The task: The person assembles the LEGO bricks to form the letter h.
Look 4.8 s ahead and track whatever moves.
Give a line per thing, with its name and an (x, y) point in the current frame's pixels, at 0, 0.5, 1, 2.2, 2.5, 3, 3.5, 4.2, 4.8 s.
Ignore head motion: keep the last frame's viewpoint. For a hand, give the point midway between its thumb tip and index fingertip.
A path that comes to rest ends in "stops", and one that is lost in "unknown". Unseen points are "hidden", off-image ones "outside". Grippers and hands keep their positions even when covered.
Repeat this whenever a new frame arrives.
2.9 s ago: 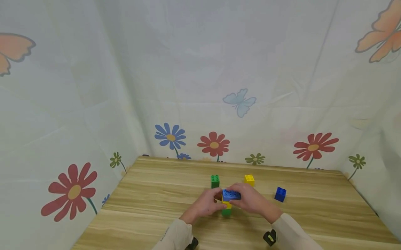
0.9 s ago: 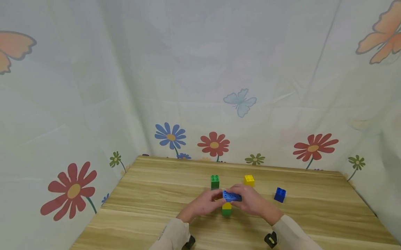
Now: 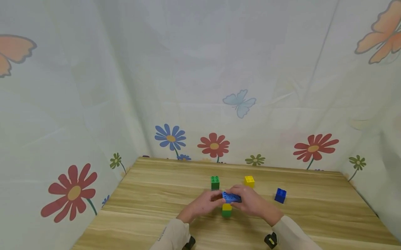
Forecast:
yellow-on-green brick stack: (227, 210) (227, 209) (227, 210) (224, 212) (222, 211) (218, 211) (217, 211) (215, 210) (214, 210)
long light blue brick: (232, 197) (231, 198) (232, 198) (228, 199) (226, 199) (223, 199) (222, 198) (220, 198) (219, 197)
left hand: (223, 195) (222, 195) (223, 195) (220, 199) (218, 199) (214, 199) stops
right hand: (223, 196) (222, 197) (222, 197) (222, 198) (223, 195) (222, 186) (220, 180) (216, 178) (213, 178)

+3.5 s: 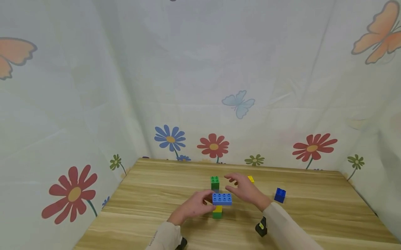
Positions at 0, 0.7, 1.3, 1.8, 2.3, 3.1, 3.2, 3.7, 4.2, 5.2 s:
green-on-light-blue brick stack: (215, 185) (215, 185) (215, 185) (217, 184) (224, 186) (233, 194) (233, 195) (233, 199) (232, 202) (230, 205)
left hand: (214, 199) (213, 197) (212, 197) (212, 197) (212, 197) (218, 196) (219, 195) (222, 196) (222, 194) (224, 193)
right hand: (219, 181) (216, 178) (213, 178) (213, 181) (221, 183) (228, 188) (228, 189) (228, 192) (226, 195) (224, 198)

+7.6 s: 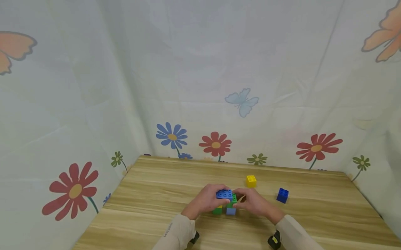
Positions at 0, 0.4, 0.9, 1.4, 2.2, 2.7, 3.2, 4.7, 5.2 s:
dark blue square brick: (283, 195) (283, 195) (283, 195) (283, 195) (283, 195) (283, 195) (283, 195) (281, 195) (273, 194)
right hand: (226, 198) (226, 197) (230, 196) (232, 196) (245, 191) (259, 187) (269, 188) (273, 190) (265, 189)

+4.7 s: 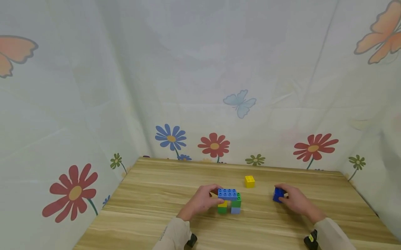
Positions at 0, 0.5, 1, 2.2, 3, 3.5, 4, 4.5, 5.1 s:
dark blue square brick: (279, 194) (271, 193) (262, 192) (243, 185) (231, 188) (226, 188) (223, 188) stops
right hand: (271, 190) (263, 189) (255, 188) (236, 181) (224, 185) (219, 185) stops

